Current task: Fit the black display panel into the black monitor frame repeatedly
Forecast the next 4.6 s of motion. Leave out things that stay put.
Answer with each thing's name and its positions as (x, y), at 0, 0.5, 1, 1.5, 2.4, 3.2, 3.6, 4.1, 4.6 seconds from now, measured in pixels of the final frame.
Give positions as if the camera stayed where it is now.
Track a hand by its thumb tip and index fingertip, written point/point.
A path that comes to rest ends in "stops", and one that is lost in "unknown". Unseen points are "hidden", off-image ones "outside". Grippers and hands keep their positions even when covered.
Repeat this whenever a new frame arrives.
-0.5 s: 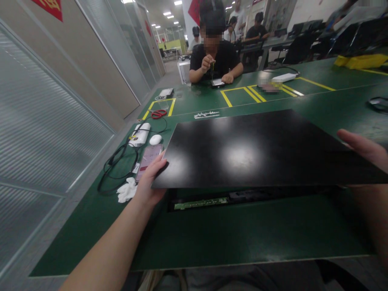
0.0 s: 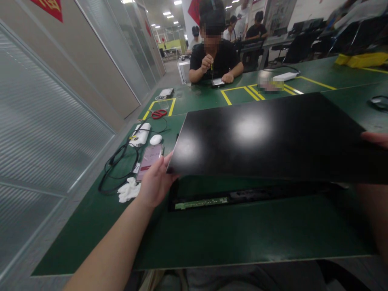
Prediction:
black display panel: (270, 136) (306, 127) (342, 119) (339, 119) (334, 120) (301, 117) (264, 148) (226, 158) (223, 162)
left hand: (166, 153)/(181, 150) (162, 152)/(179, 151) (169, 155)/(183, 154) (171, 156)/(185, 156) (174, 157)/(186, 159) (172, 157)/(181, 155) (164, 155)/(179, 145) (144, 161)/(147, 146) (148, 162)/(145, 149)

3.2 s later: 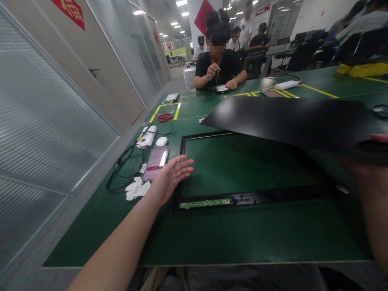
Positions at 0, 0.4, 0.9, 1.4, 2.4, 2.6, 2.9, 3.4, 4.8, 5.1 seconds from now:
black display panel: (303, 124) (267, 152) (230, 160) (227, 164) (237, 160) (239, 160) (239, 160) (239, 161) (232, 158) (231, 157)
left hand: (178, 159)/(187, 157) (171, 155)/(185, 147) (153, 161)/(155, 147) (156, 162)/(154, 150) (175, 156)/(177, 148) (178, 159)/(178, 149) (179, 159)/(179, 152) (179, 157)/(178, 156) (169, 159)/(172, 154) (170, 158)/(172, 153)
right hand: (368, 134)/(374, 137) (351, 147)/(356, 141) (305, 148)/(299, 143) (313, 139)/(298, 139) (313, 142)/(303, 141) (316, 143)/(304, 142) (315, 144)/(304, 143) (314, 144)/(303, 144) (310, 143)/(301, 143) (306, 144)/(300, 144)

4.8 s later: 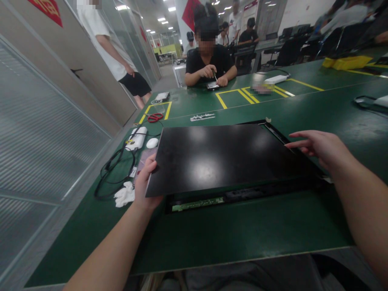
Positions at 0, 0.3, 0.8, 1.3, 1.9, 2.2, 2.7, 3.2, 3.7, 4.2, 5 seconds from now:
black display panel: (223, 156) (223, 155) (224, 156) (225, 156) (225, 158) (225, 159) (225, 157) (227, 156) (227, 157) (226, 156) (232, 154)
left hand: (158, 161)/(160, 156) (158, 161)/(161, 155) (162, 162)/(166, 154) (164, 162)/(165, 155) (162, 164)/(164, 157) (161, 164)/(164, 157) (163, 162)/(165, 154) (166, 163)/(168, 155) (165, 164)/(166, 156) (164, 162)/(167, 154) (171, 161)/(173, 152)

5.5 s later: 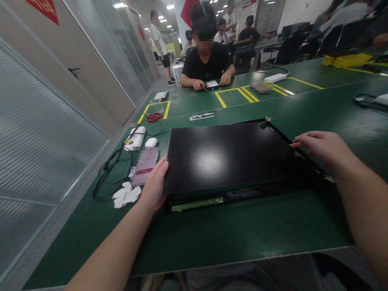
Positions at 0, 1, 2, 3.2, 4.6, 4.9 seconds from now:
left hand: (172, 162)/(174, 154) (171, 169)/(171, 156) (175, 169)/(172, 156) (179, 173)/(176, 160) stops

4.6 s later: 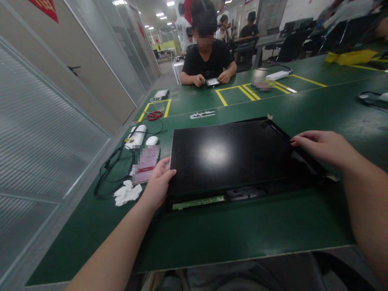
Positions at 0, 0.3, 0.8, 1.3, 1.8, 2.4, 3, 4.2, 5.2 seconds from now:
left hand: (179, 171)/(175, 158) (179, 171)/(175, 158) (180, 171)/(176, 158) (180, 171)/(175, 158) (178, 171)/(176, 161) (179, 175)/(179, 166) (178, 176)/(178, 166) (178, 176)/(176, 159) (173, 174)/(176, 165)
right hand: (294, 140)/(293, 144) (295, 138)/(292, 143) (294, 139)/(292, 143) (295, 137)/(291, 142) (295, 135)/(291, 141) (295, 136)/(292, 143) (294, 137)/(292, 142) (292, 141)/(293, 144) (295, 149)/(294, 151)

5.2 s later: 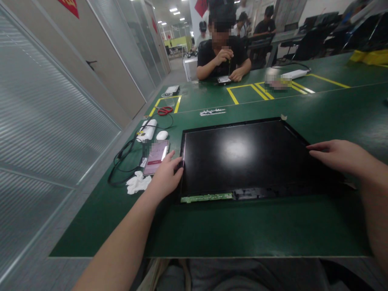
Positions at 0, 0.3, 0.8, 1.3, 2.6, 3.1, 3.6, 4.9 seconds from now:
right hand: (309, 152)/(308, 154) (315, 156)/(308, 154) (317, 156)/(308, 152) (319, 157)/(307, 152) (316, 156)/(305, 151) (316, 155)/(305, 152) (315, 154)/(308, 153) (314, 150)/(308, 153)

